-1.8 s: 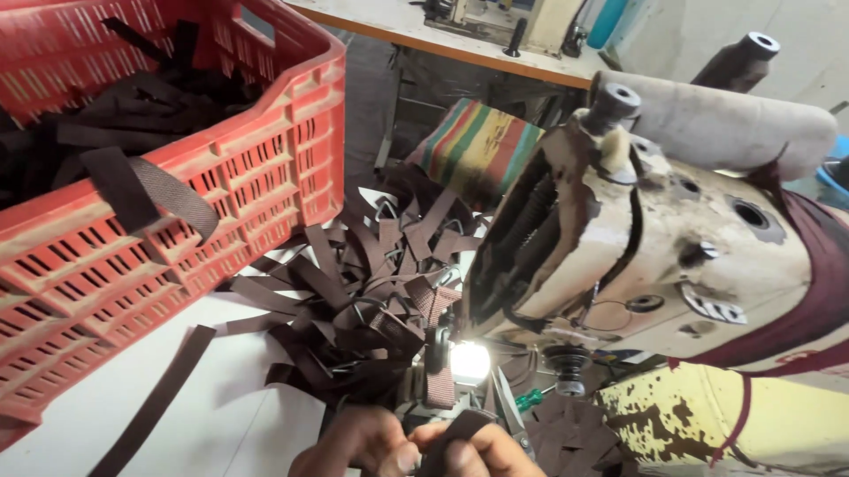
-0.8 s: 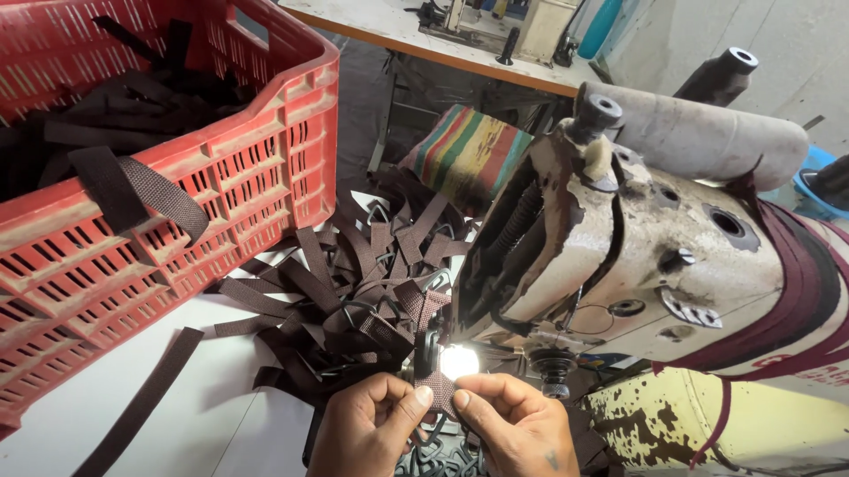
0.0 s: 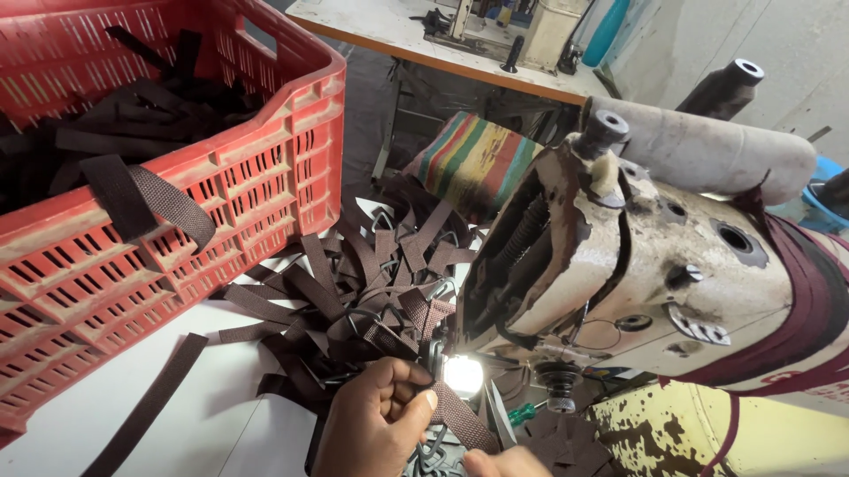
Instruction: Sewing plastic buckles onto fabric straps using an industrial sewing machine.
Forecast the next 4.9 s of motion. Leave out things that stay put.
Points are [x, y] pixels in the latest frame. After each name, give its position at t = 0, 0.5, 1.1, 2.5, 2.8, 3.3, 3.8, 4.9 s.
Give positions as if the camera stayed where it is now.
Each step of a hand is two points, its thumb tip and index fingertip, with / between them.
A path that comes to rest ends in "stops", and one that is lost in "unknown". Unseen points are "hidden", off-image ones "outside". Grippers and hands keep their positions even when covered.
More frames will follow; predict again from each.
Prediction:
long brown webbing strap: [460, 416] [458, 409] [463, 389] [468, 373] [460, 370] [446, 353] [425, 352] [402, 346]
short folded brown strap with buckle: [432, 395] [429, 391] [433, 369] [431, 354] hidden hidden hidden hidden
triangular plastic buckle: hidden [430, 420] [434, 391] [437, 382] [438, 383] [442, 375] [442, 369] hidden
left hand: [430, 404]/[429, 392] [420, 389]/[423, 371] [422, 351]/[435, 339] [415, 372]/[438, 333] [421, 370]/[435, 342] [426, 381]/[423, 338] [416, 362]/[422, 338] [439, 424]/[425, 374]
right hand: [459, 452]/[470, 456] [426, 436]/[401, 447] [430, 400]/[407, 430] [444, 400]/[438, 421] [464, 397]/[460, 414] [469, 374]/[468, 375] [470, 369]/[471, 374] [443, 407]/[435, 412]

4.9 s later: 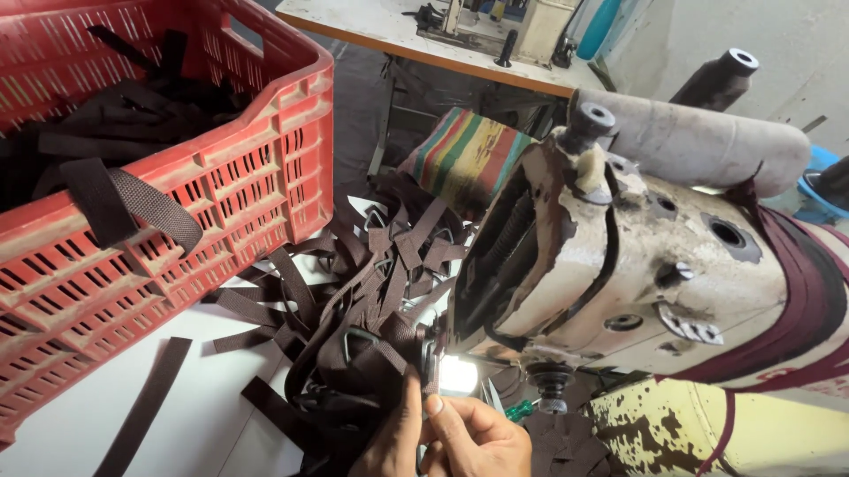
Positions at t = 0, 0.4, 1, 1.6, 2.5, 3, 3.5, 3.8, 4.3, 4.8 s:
short folded brown strap with buckle: hidden hidden [554, 436] outside outside outside [397, 461] outside [424, 475] [427, 420]
left hand: [434, 425]/[418, 375] [373, 471]/[369, 441] [369, 445]/[375, 432] [404, 471]/[421, 463] outside/[415, 475] outside [392, 437]/[390, 406] [409, 465]/[412, 407] [415, 469]/[420, 435] [415, 407]/[411, 381]
right hand: [437, 409]/[429, 414] [527, 438]/[524, 426] [554, 445]/[548, 437] outside [450, 471]/[436, 458] outside/[434, 469] outside outside [436, 475]/outside [436, 441]/[429, 452]

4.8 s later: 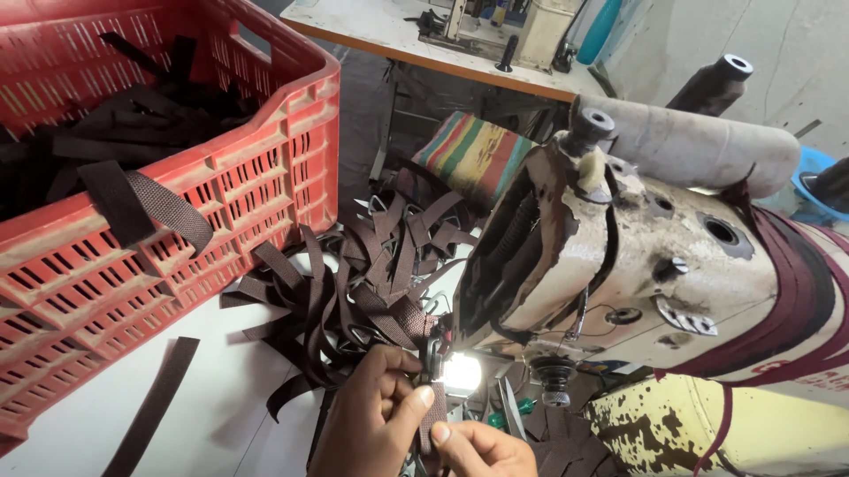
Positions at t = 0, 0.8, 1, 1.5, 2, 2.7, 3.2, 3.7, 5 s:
long brown webbing strap: [155, 404] [155, 404] [158, 383] [481, 452] [470, 409] [443, 396] [450, 407] [441, 396] [461, 371]
short folded brown strap with buckle: [432, 413] [436, 391] [436, 391] [436, 391] [427, 396] [434, 401] [428, 396] [422, 390] [429, 355]
left hand: [421, 400]/[417, 375] [181, 401]/[147, 375] [165, 400]/[151, 405] [407, 449]/[382, 399] [420, 405]/[422, 422] [428, 405]/[427, 423] [421, 401]/[426, 396] [412, 380]/[420, 366] [412, 366]/[442, 341]

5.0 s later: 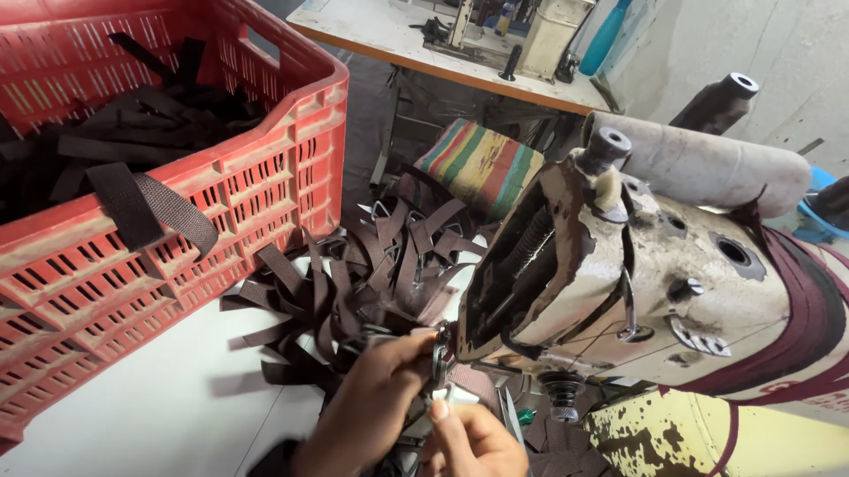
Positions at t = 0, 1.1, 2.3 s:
long brown webbing strap: [474, 384] [437, 351] [411, 350]
triangular plastic buckle: [439, 390] [443, 370] hidden
left hand: [420, 376]/[450, 351] [416, 368]/[432, 351] [435, 402]/[422, 370]
right hand: [442, 404]/[431, 417] [475, 377]/[474, 378] [443, 409]/[436, 415]

